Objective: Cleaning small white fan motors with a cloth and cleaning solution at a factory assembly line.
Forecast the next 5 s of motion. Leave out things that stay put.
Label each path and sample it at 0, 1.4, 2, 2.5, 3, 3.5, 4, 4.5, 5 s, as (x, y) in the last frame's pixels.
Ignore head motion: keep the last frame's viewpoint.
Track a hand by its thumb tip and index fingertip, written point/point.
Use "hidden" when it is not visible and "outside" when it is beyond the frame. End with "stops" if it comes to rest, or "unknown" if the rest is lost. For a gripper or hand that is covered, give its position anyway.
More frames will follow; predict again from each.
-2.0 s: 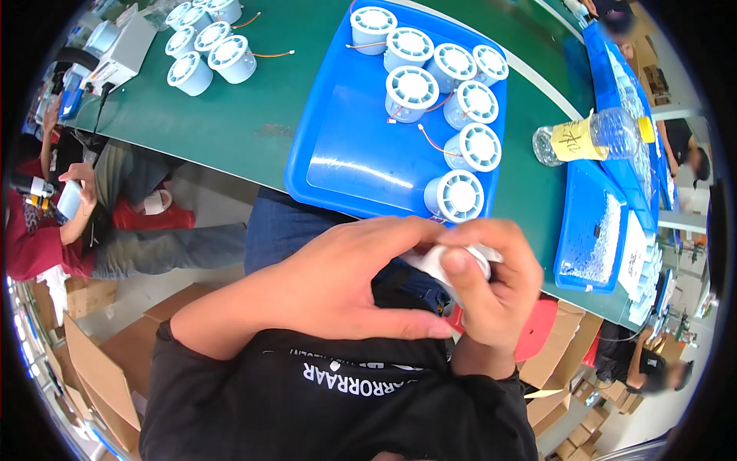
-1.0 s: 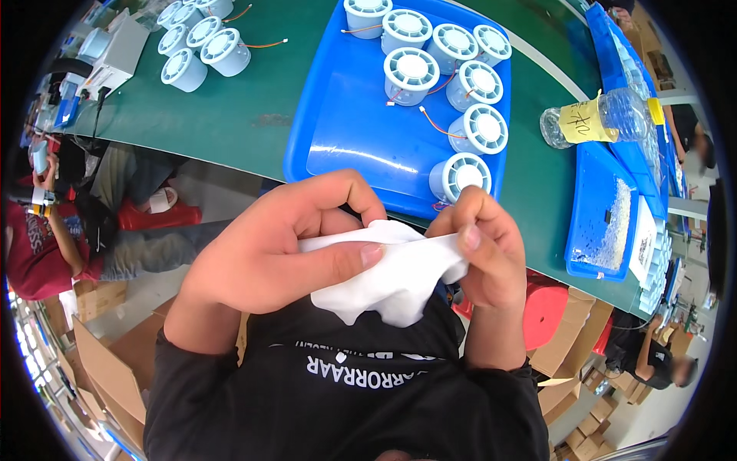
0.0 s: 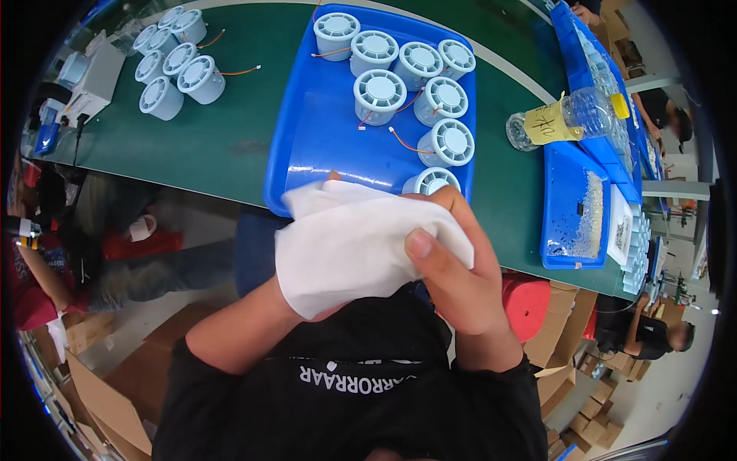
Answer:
white cleaning cloth: (363, 244) (325, 191) (341, 215) (341, 194) (343, 188) (361, 219) (338, 191) (347, 176) (351, 170)
clear bottle with yellow cap and label: (563, 120) (457, 194) (456, 247) (534, 247) (507, 249) (512, 194) (566, 226) (512, 244) (495, 242)
left hand: (409, 259)/(426, 221) (306, 130)/(374, 122) (329, 144)/(383, 140) (298, 136)/(387, 128) (299, 133)/(399, 126) (331, 134)/(424, 135) (320, 147)/(401, 119) (305, 126)/(404, 113) (300, 119)/(407, 110)
right hand: (417, 238)/(412, 231) (549, 239)/(507, 160) (441, 337)/(500, 121) (563, 347)/(597, 195) (521, 343)/(555, 195) (554, 268)/(580, 117) (582, 288)/(609, 163) (529, 334)/(553, 184) (515, 324)/(529, 176)

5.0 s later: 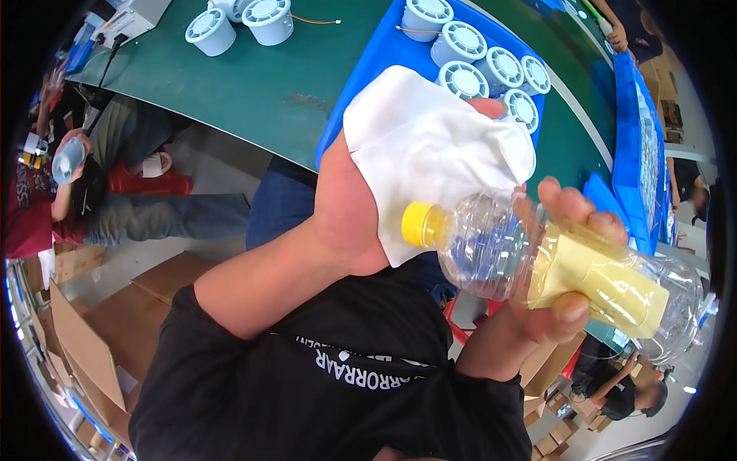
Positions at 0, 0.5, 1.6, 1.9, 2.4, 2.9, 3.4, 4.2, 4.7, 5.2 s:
white cleaning cloth: (426, 156) (418, 166) (404, 157) (410, 157) (458, 170) (360, 24) (355, 25) (364, 26) (365, 18) (383, 68)
clear bottle with yellow cap and label: (562, 267) (620, 251) (616, 176) (625, 186) stops
empty blue plastic tray: outside outside outside outside outside outside outside outside (605, 22) (605, 22)
left hand: (389, 86)/(494, 113) (445, 144)/(487, 112) (375, 91)/(446, 98) (380, 87)/(454, 97) (433, 66)/(501, 109) outside outside outside outside outside/(432, 16)
right hand: (557, 347)/(599, 215) (634, 283)/(656, 201) (590, 188)/(593, 160) (594, 203)/(598, 167) (550, 117)/(540, 112) (513, 11)/(517, 3) (517, 1)/outside outside outside (662, 232)/(653, 172)

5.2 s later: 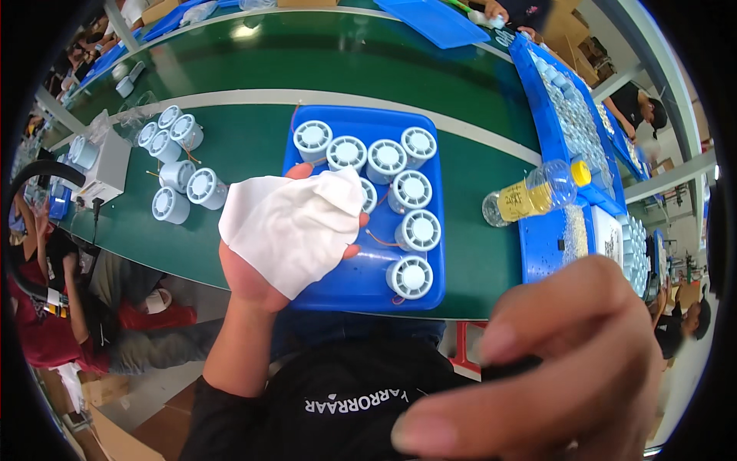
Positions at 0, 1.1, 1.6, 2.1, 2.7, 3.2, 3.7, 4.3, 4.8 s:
white cleaning cloth: (291, 226) (436, 331) (454, 293) (377, 261) (392, 254) (398, 263) (386, 275) (437, 270) (428, 282)
small white fan motor: (365, 195) (365, 199) (362, 257) (354, 285) (373, 295) (375, 289) (368, 291) (384, 283) (380, 288)
left hand: (235, 187)/(313, 160) (360, 218)/(370, 174) (356, 287)/(341, 223) (363, 315)/(342, 260) (376, 326)/(358, 255) (383, 320)/(366, 254) (384, 309)/(362, 242) (359, 306)/(364, 281) (361, 309)/(372, 291)
right hand: (451, 305)/(430, 267) (458, 321)/(442, 306) (509, 276)/(466, 260) (370, 287)/(361, 258) (390, 279)/(375, 263) (383, 288)/(379, 266) (374, 303)/(375, 264) (458, 254)/(416, 240) (413, 296)/(396, 273)

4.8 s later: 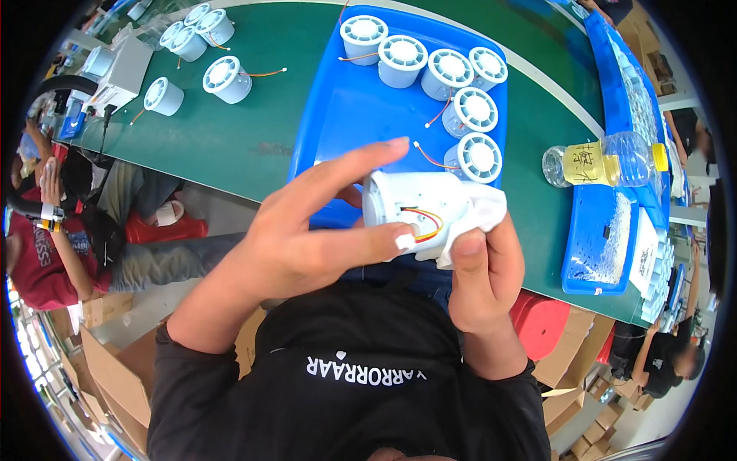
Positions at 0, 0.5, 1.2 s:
white cleaning cloth: (478, 217) (461, 229) (469, 235)
small white fan motor: (415, 211) (415, 215) (431, 215)
left hand: (384, 235)/(405, 211) (388, 262)/(403, 161) (384, 248)/(426, 196)
right hand: (457, 230)/(437, 197) (474, 214)/(441, 200) (486, 205)/(448, 198)

